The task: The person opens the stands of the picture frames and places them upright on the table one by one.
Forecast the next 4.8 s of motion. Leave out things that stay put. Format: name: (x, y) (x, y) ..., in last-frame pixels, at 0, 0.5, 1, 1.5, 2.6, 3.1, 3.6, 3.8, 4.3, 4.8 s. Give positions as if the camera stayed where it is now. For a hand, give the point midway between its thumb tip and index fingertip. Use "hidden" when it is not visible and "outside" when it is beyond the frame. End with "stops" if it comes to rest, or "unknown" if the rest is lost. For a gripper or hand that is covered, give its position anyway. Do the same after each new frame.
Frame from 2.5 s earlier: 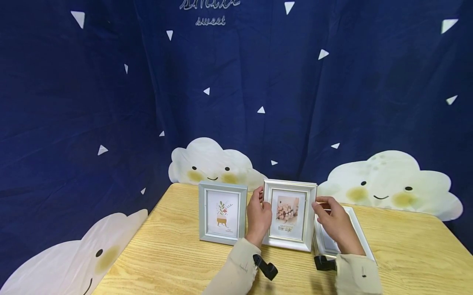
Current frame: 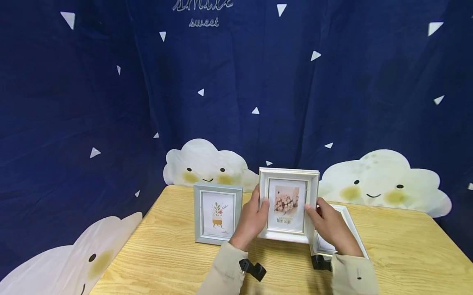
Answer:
white picture frame with pink flower photo: (287, 205) (290, 199) (296, 199) (303, 203) stops
left hand: (266, 189) (267, 181) (273, 183) (288, 193) (280, 223) (277, 225) (272, 219) (270, 216) (265, 207) (266, 207)
right hand: (308, 205) (312, 196) (318, 190) (318, 191) (318, 194) (318, 194) (318, 194) (317, 193) stops

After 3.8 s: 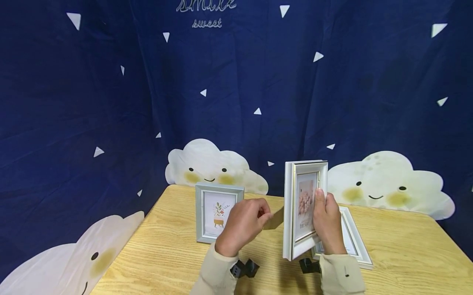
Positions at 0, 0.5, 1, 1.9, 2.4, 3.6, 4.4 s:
white picture frame with pink flower photo: (306, 206) (304, 208) (303, 207) (294, 209) (288, 214) (281, 223) (281, 224)
left hand: (272, 216) (267, 207) (268, 207) (279, 204) (269, 210) (260, 222) (258, 221)
right hand: (319, 194) (316, 195) (316, 195) (310, 194) (304, 198) (299, 208) (298, 211)

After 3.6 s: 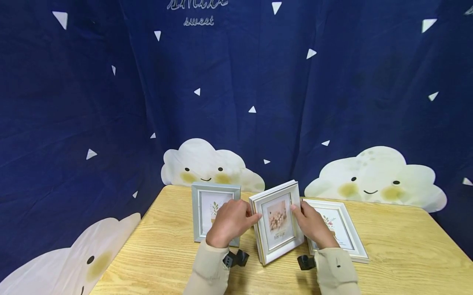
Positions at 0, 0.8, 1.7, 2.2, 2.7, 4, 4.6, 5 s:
left hand: (256, 220) (255, 220) (252, 190) (253, 190) (256, 186) (259, 183) stops

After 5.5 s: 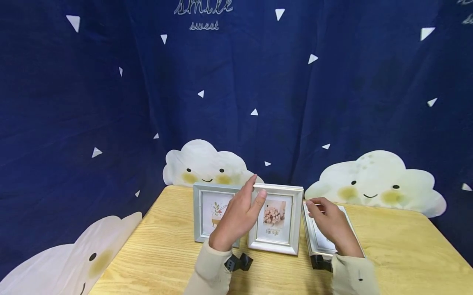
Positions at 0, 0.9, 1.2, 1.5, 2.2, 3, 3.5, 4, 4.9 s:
white picture frame with plant drawing: (333, 232) (333, 232) (333, 232) (333, 232) (333, 231) (333, 231) (334, 230) (339, 229) (346, 230)
left hand: (263, 182) (335, 206) (342, 205) (335, 207) (318, 212) (317, 210) (319, 209) (322, 205) (329, 211)
right hand: (309, 201) (356, 203) (357, 209) (354, 210) (350, 217) (349, 214) (357, 213) (366, 211) (381, 215)

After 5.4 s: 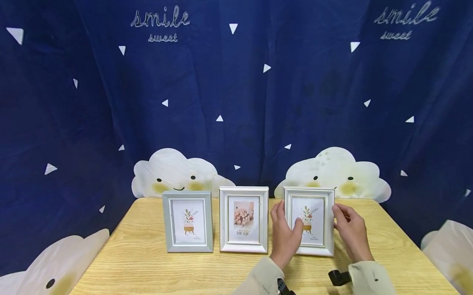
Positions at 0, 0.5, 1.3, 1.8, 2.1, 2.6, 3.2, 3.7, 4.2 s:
white picture frame with plant drawing: (308, 220) (309, 220) (311, 206) (313, 204) (315, 204) (317, 208) (321, 208) (326, 211) (324, 213)
left hand: (293, 209) (294, 208) (293, 197) (293, 195) (298, 196) (301, 199) (307, 204) (323, 217) (312, 208)
right hand: (336, 203) (333, 204) (338, 194) (336, 193) (336, 197) (343, 200) (341, 197) stops

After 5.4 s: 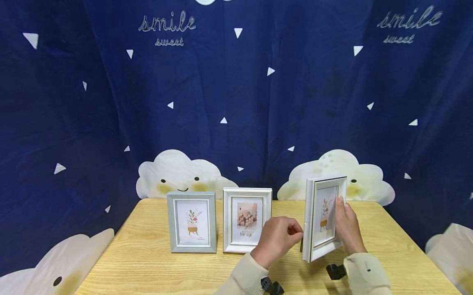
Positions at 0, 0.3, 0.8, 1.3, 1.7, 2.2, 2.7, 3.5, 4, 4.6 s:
white picture frame with plant drawing: (325, 216) (324, 216) (322, 219) (319, 222) (317, 226) (312, 230) (310, 233) stops
left hand: (304, 233) (297, 229) (290, 221) (287, 221) (286, 225) (282, 230) (278, 236) (278, 236) (278, 221) (291, 219)
right hand: (339, 199) (338, 200) (334, 202) (330, 202) (328, 202) (324, 208) (323, 212) (323, 213) (331, 205) (332, 190)

